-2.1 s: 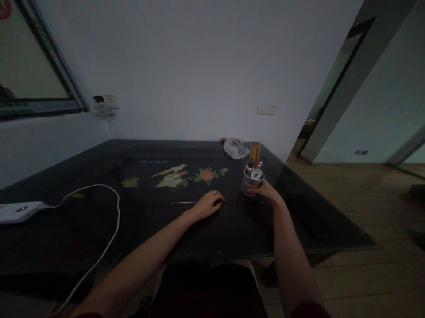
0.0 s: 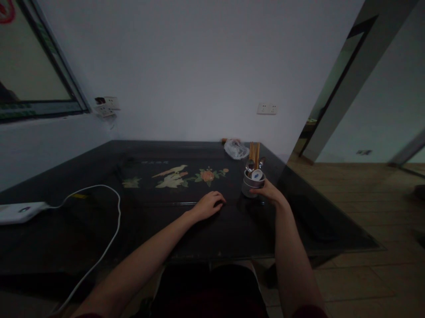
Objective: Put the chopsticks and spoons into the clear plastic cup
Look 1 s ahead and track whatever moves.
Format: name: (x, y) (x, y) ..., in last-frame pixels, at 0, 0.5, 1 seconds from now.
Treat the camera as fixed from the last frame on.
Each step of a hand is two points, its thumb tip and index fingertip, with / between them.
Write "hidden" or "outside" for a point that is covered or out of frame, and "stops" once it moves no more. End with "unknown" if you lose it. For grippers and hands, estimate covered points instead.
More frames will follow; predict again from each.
left hand: (221, 205)/(226, 204) (221, 204)/(226, 202) (207, 177)/(208, 170)
right hand: (249, 191)/(252, 176) (259, 177)/(273, 162) (203, 184)/(201, 172)

